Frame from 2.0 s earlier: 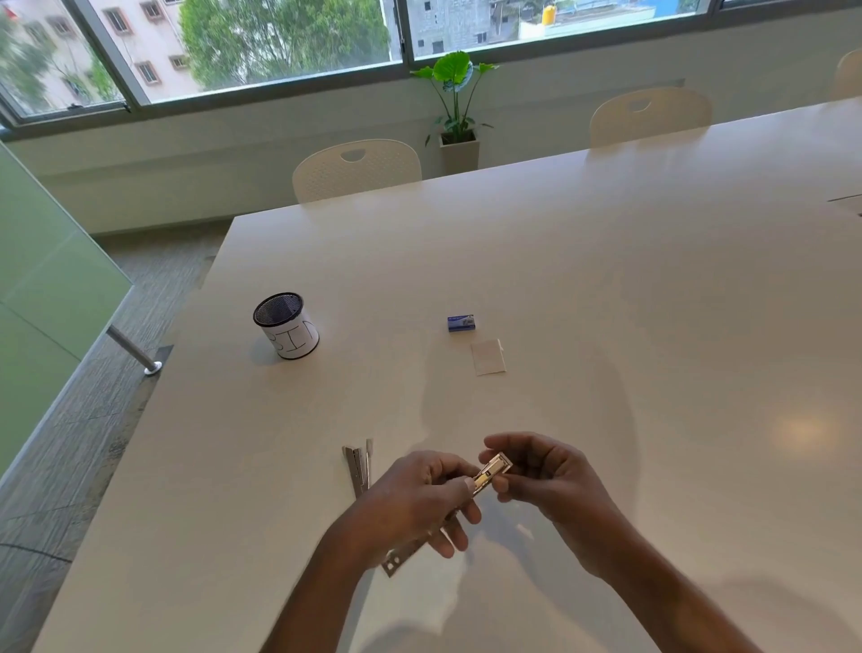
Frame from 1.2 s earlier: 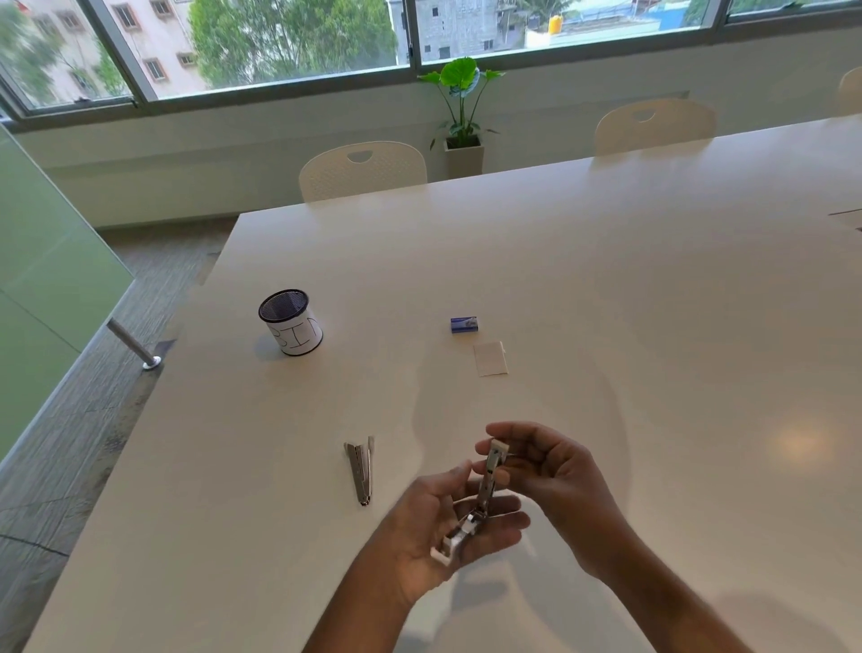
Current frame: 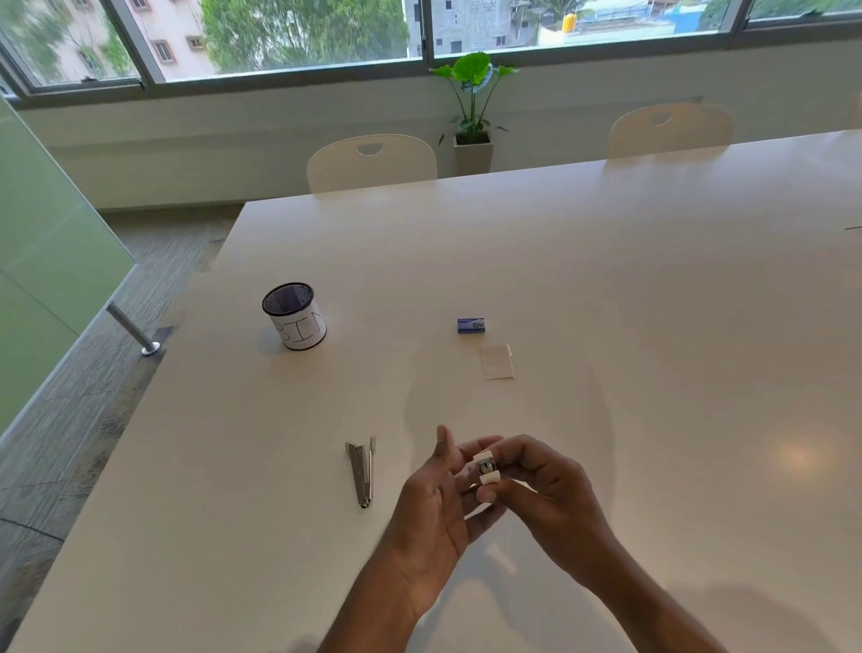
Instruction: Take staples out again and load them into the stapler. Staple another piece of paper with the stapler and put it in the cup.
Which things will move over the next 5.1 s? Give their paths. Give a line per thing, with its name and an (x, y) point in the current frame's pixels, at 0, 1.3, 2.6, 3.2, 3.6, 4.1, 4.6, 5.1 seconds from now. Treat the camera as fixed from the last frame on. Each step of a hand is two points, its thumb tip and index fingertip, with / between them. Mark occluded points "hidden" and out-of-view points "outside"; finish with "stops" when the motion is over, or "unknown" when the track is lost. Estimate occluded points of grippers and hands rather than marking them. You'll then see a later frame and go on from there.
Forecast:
metal stapler with white tips: (486, 470) (532, 345) (530, 358) (535, 397) stops
small beige piece of paper: (497, 362) (497, 362) (489, 378) (492, 407) (490, 407) (487, 415) stops
left hand: (444, 426)/(493, 443) (486, 363)/(465, 336) (480, 379)/(478, 357) (487, 414)/(485, 386) (489, 411)/(485, 400) (475, 412)/(475, 402) (473, 410)/(472, 402) (468, 406)/(470, 406)
right hand: (483, 488)/(483, 463) (514, 359)/(518, 362) (500, 367)/(498, 361) (507, 415)/(498, 394) (499, 412)/(498, 406) (501, 407)/(498, 402) (495, 410)/(493, 408) (493, 409)/(495, 412)

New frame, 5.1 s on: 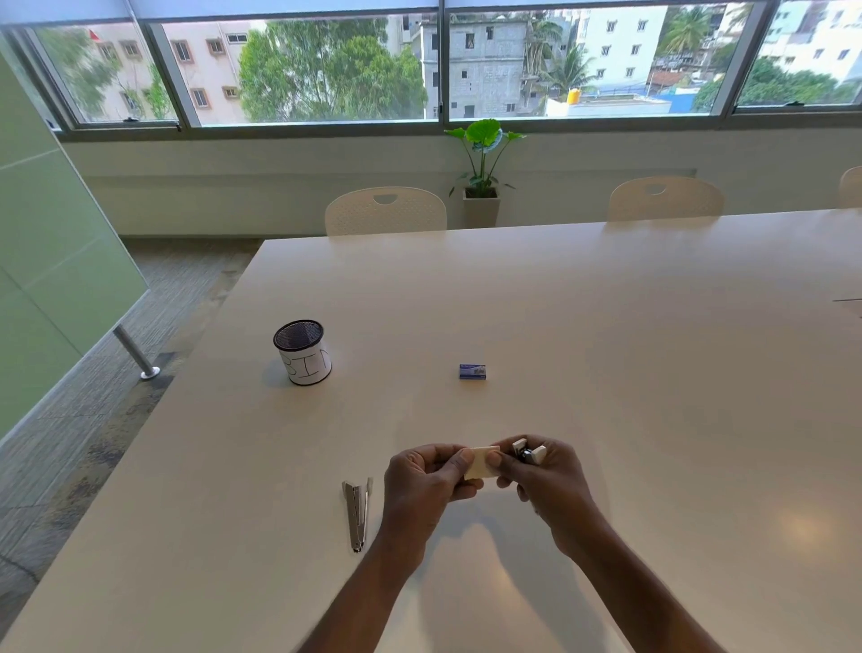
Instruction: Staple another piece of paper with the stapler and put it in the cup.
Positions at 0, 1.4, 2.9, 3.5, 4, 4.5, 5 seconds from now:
metal stapler with white tips: (531, 454) (527, 482) (485, 489) (475, 473) (481, 471) stops
small beige piece of paper: (481, 462) (470, 459) (463, 450) (474, 455) (470, 449) (473, 446) (466, 442)
left hand: (466, 452)/(469, 452) (454, 453)/(456, 452) (441, 453)/(443, 446) (453, 461)/(455, 453) (477, 458)/(474, 438) (477, 453)/(475, 433) (451, 447)/(452, 446)
right hand: (491, 457)/(493, 459) (483, 447)/(488, 459) (468, 481)/(465, 473) (468, 467)/(464, 459) (472, 462)/(464, 454) (473, 455)/(465, 452) (478, 453)/(461, 463)

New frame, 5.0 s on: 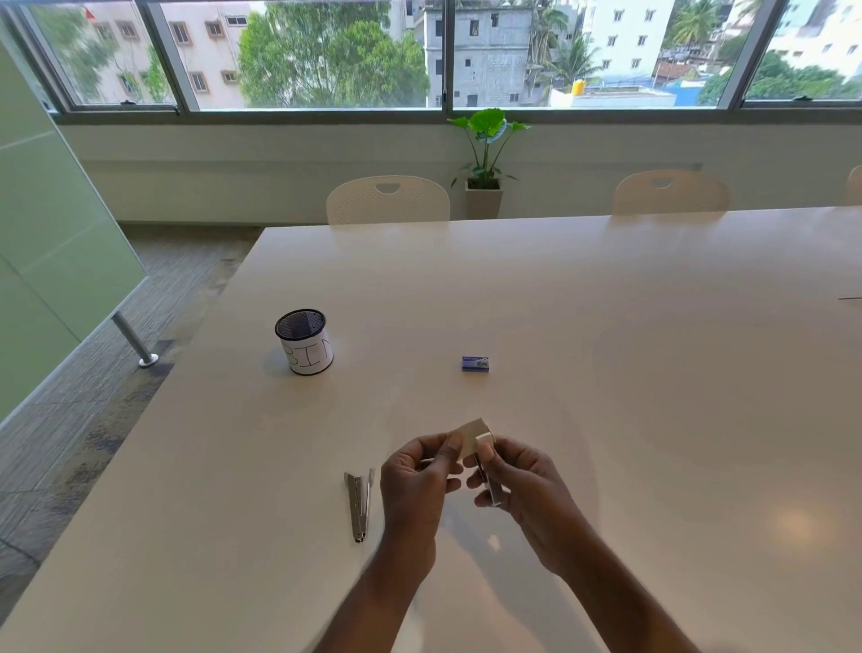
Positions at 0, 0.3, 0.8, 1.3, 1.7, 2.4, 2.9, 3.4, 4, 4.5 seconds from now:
metal stapler with white tips: (489, 467) (509, 463) (525, 457) (525, 449) (503, 439) (390, 348) (320, 289) (328, 308) (383, 393) (463, 412)
small beige piece of paper: (470, 435) (467, 439) (476, 440) (469, 448) (451, 437) (346, 364) (294, 309) hidden hidden hidden
left hand: (455, 439)/(456, 439) (450, 441)/(449, 440) (457, 445)/(456, 437) (454, 454)/(456, 430) (431, 444)/(433, 435) (316, 433)/(327, 442) (268, 436)/(282, 433) (262, 418)/(277, 414) (366, 376)/(358, 375) (448, 398)/(439, 391)
right hand: (483, 446)/(465, 456) (487, 451)/(479, 457) (498, 440)/(487, 445) (488, 454)/(486, 444) (470, 443)/(467, 436) (362, 359)/(366, 359) (306, 302)/(309, 303) (313, 323)/(323, 325) (367, 412)/(369, 383) (457, 431)/(465, 431)

